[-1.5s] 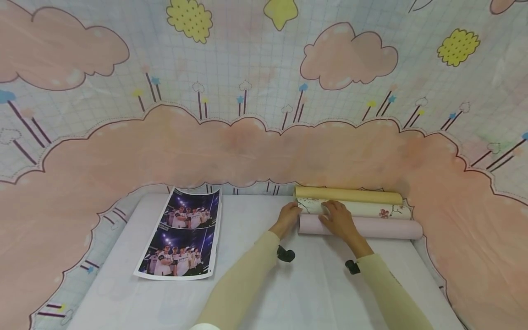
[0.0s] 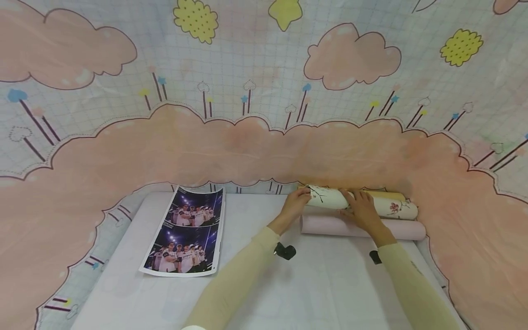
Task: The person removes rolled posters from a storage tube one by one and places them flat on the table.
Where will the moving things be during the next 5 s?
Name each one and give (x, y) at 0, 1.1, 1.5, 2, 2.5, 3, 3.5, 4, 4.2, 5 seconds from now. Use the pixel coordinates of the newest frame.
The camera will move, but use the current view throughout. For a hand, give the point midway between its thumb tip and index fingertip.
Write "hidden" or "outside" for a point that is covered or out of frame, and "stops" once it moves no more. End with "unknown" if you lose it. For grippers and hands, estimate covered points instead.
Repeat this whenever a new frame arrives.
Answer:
white floral tube: (361, 204) (361, 220) (352, 231) (334, 246) (324, 248) (321, 246) stops
left hand: (306, 192) (283, 219) (275, 230) (260, 245) (252, 248) (250, 248) (249, 242) stops
right hand: (333, 200) (321, 220) (312, 231) (298, 247) (289, 248) (286, 248) stops

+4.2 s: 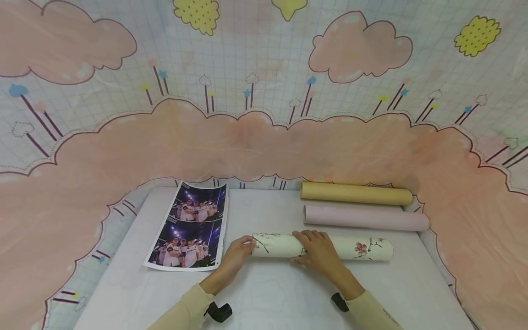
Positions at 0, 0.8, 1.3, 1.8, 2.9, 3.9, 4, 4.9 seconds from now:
white floral tube: (323, 247) (324, 247) (324, 247) (326, 247) (336, 246) (342, 245) (342, 245) (349, 243)
poster of trophy celebration: hidden (250, 242) (247, 242) (245, 241) (244, 235) (242, 231) stops
left hand: (251, 242) (250, 239) (244, 238) (236, 238) (220, 229) (206, 225) (204, 224) (190, 222)
right hand: (287, 246) (288, 246) (291, 246) (292, 246) (302, 243) (308, 242) (308, 242) (315, 240)

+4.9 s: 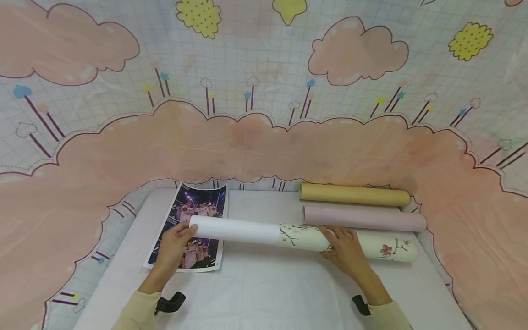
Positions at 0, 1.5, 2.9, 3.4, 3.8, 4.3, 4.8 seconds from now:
white floral tube: (348, 243) (372, 250) (368, 223) stops
poster of trophy celebration: (241, 231) (215, 219) (223, 227) (246, 227) (272, 215) (278, 219) (271, 206)
left hand: (191, 223) (158, 222) (166, 226) (188, 220) (215, 209) (215, 207) (225, 209)
right hand: (315, 241) (336, 247) (334, 220) (310, 223) (294, 230) (294, 227) (293, 222)

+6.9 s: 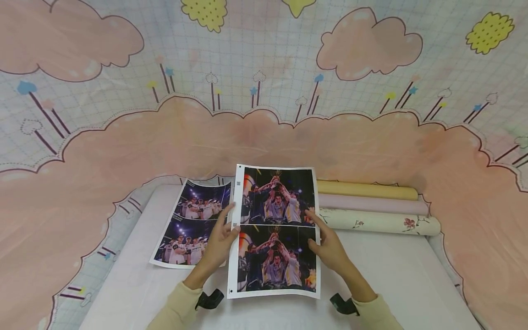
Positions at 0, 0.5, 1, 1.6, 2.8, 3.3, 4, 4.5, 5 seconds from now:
poster of trophy celebration: (276, 229) (276, 230) (275, 235) (276, 239) (273, 225) (268, 222) (266, 224) stops
left hand: (233, 215) (239, 224) (237, 226) (240, 231) (234, 217) (231, 216) (230, 216) (229, 218) (231, 223)
right hand: (301, 226) (305, 225) (302, 228) (301, 234) (300, 217) (295, 214) (290, 217) (291, 217) (299, 221)

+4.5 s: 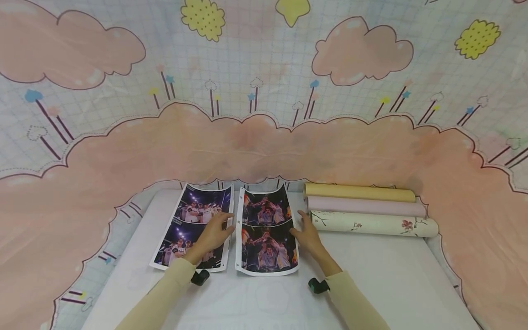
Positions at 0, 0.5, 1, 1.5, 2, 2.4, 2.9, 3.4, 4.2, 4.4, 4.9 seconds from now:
left hand: (229, 221) (230, 225) (240, 232) (254, 213) (263, 190) (273, 186) (291, 182) (298, 186) (304, 189) (305, 190) (305, 182)
right hand: (289, 220) (297, 223) (317, 236) (342, 223) (345, 205) (340, 197) (335, 195) (330, 193) (328, 199) (327, 199) (332, 191)

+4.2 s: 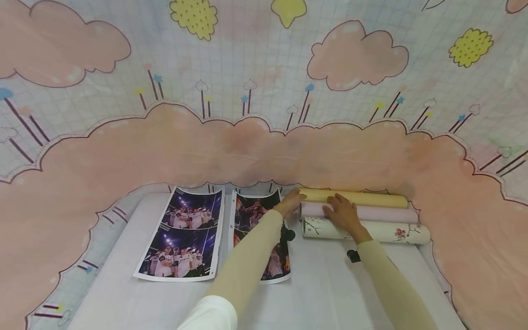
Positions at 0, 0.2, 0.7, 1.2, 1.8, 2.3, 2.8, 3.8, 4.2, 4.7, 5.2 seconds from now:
yellow tube: (353, 198) (354, 197) (354, 196) (360, 192) (362, 191) (365, 189) (367, 192) (360, 214) (351, 225) (337, 241) (321, 248)
left hand: (297, 193) (298, 193) (298, 186) (307, 176) (311, 171) (304, 172) (300, 177) (280, 202) (266, 219) (252, 237) (245, 247)
right hand: (321, 203) (320, 203) (325, 195) (333, 189) (340, 187) (339, 186) (338, 189) (327, 212) (317, 223) (303, 238) (290, 245)

